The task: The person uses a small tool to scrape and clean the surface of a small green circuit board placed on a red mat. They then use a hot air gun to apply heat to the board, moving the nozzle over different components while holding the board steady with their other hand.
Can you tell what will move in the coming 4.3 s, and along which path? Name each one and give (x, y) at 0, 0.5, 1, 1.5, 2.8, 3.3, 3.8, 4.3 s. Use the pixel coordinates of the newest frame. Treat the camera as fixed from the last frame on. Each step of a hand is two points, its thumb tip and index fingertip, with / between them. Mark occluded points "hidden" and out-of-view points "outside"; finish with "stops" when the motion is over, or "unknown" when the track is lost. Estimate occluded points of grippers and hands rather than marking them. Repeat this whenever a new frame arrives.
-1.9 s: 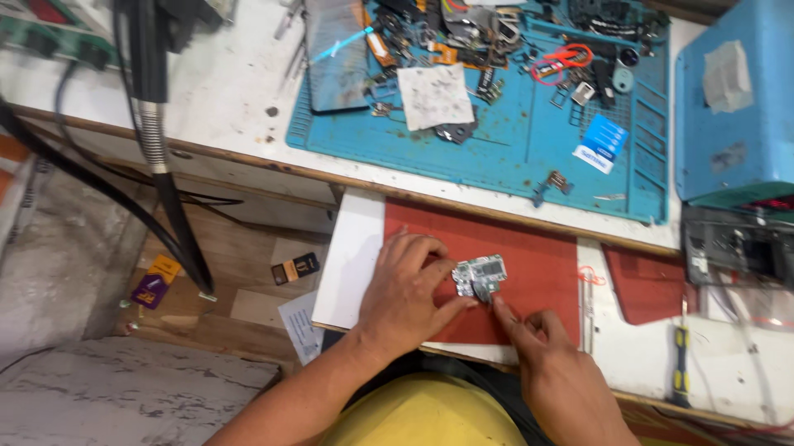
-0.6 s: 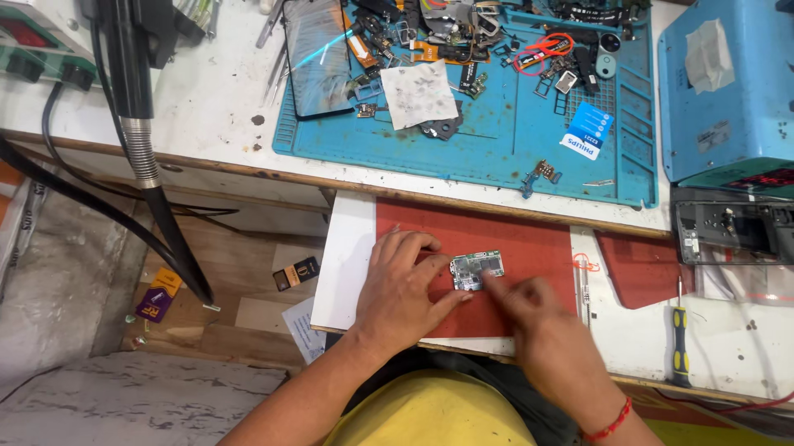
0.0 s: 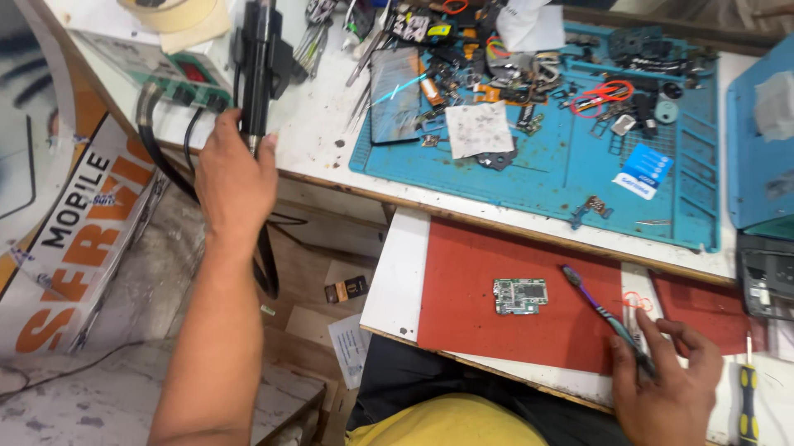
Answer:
purple and teal toothbrush: (608, 318) (612, 274) stops
black hot air gun: (257, 81) (466, 277) (477, 321) (424, 271) (434, 292) (433, 293) (434, 301) (424, 288)
left hand: (272, 135)/(235, 107) (412, 287)/(417, 257) (492, 375)/(472, 335) (454, 263)/(461, 254) (471, 286)/(469, 277) (467, 284)/(467, 274) (468, 284)/(464, 270) (463, 283)/(458, 265)
right hand: (615, 342)/(636, 322) (574, 363)/(640, 319) (504, 355)/(521, 322) (576, 317)/(567, 282) (550, 305)/(533, 265) (549, 300)/(536, 266) (547, 302)/(533, 267) (542, 299)/(531, 266)

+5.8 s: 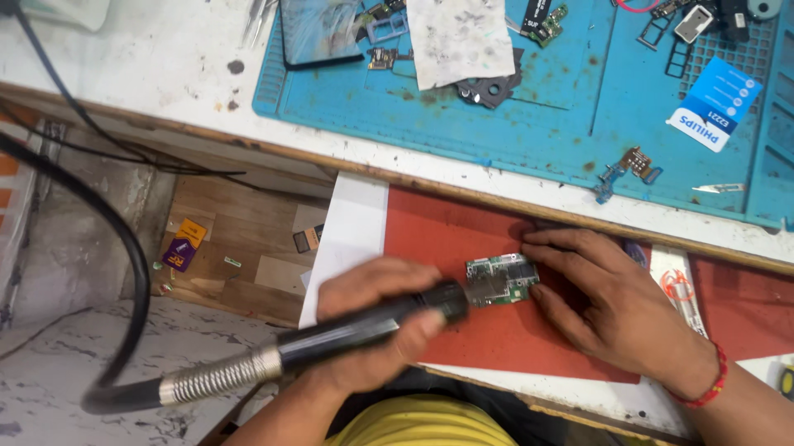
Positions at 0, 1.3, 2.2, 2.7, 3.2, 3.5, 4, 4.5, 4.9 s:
black hot air gun: (375, 326) (371, 322) (360, 326) (357, 316) (354, 304) (376, 327) (377, 333) (370, 321) (377, 329)
left hand: (430, 313)/(426, 272) (429, 314)/(422, 278) (419, 314)/(414, 277) (416, 310)/(413, 276) (414, 303)/(417, 275) (430, 317)/(428, 283) (433, 325)/(426, 285) (430, 313)/(424, 275) (433, 326)/(430, 284)

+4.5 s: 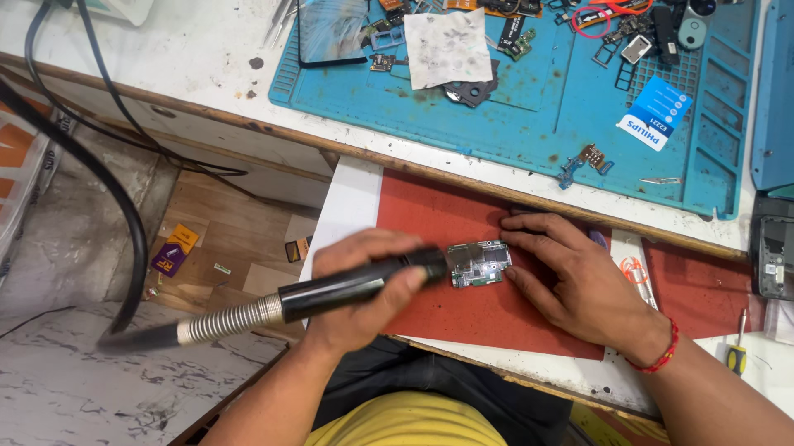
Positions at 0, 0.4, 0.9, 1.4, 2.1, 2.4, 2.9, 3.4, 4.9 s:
black hot air gun: (366, 284) (371, 290) (362, 278) (356, 272) (355, 268) (367, 291) (368, 305) (368, 293) (368, 295)
left hand: (419, 276)/(415, 247) (422, 286)/(420, 255) (415, 272)/(411, 243) (407, 273)/(408, 250) (406, 264)/(408, 245) (414, 277)/(416, 256) (414, 293)/(415, 267) (416, 283)/(414, 258) (417, 289)/(414, 256)

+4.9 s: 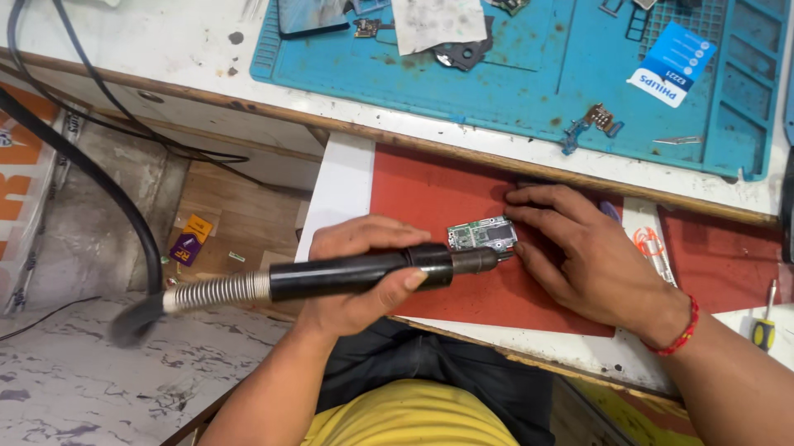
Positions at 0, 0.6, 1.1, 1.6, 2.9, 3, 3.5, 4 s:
black hot air gun: (365, 274) (350, 258) (344, 254) (347, 257) (363, 274) (347, 255) (344, 255) (356, 254)
left hand: (414, 266)/(411, 233) (403, 247)/(397, 220) (402, 253)/(403, 227) (407, 258)/(408, 230) (411, 260)/(410, 231) (401, 252)/(401, 224) (401, 256)/(404, 232) (414, 263)/(417, 230)

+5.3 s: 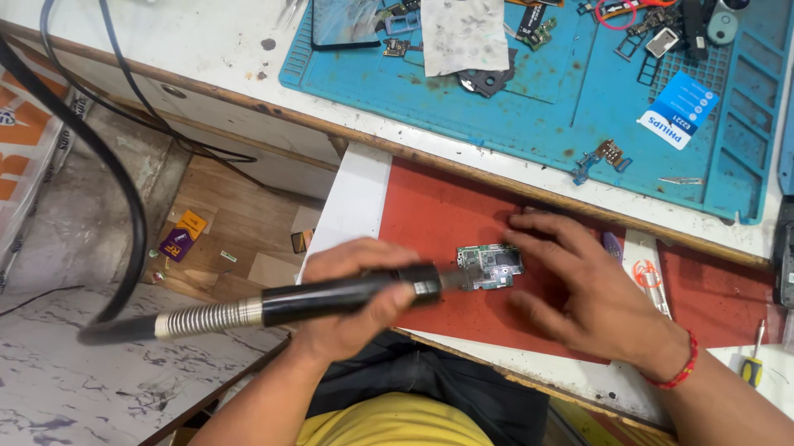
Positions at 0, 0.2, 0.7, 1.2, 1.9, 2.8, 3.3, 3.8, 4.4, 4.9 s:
black hot air gun: (356, 296) (356, 292) (360, 274) (364, 287) (356, 278) (351, 271) (369, 288) (364, 281) (363, 284) (371, 293)
small green circuit board: (490, 265) (496, 266) (508, 258) (506, 254) (503, 253) (493, 264) (484, 257) (480, 266) (484, 256) (484, 257)
left hand: (406, 285)/(405, 258) (405, 279)/(404, 252) (413, 281)/(414, 249) (416, 283)/(412, 250) (408, 269)/(404, 240) (406, 272)/(406, 249) (425, 296)/(424, 254) (420, 282)/(415, 245) (416, 283)/(413, 249) (424, 293)/(421, 256)
right hand: (515, 296)/(506, 233) (504, 298)/(498, 241) (516, 290)/(510, 231) (525, 290)/(511, 231) (524, 284)/(510, 227) (524, 288)/(509, 237) (515, 275)/(507, 226) stops

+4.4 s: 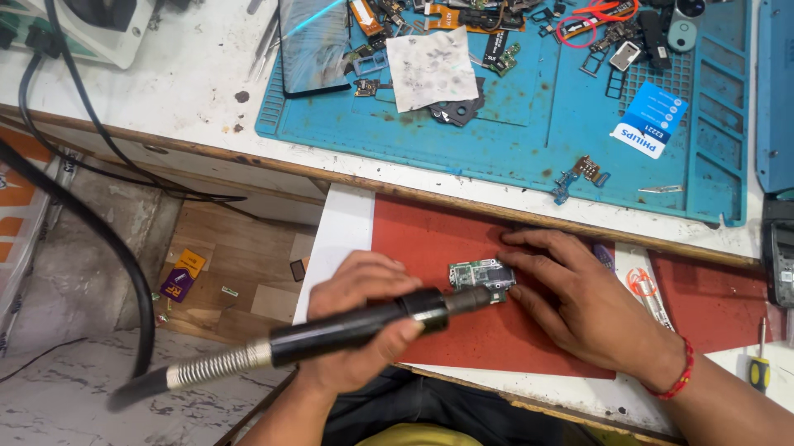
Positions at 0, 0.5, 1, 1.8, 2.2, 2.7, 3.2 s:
left hand: (415, 321)/(409, 285) (424, 330)/(418, 291) (423, 322)/(412, 284) (418, 327)/(414, 292) (418, 321)/(411, 284) (423, 333)/(418, 293) (421, 339)/(416, 298)

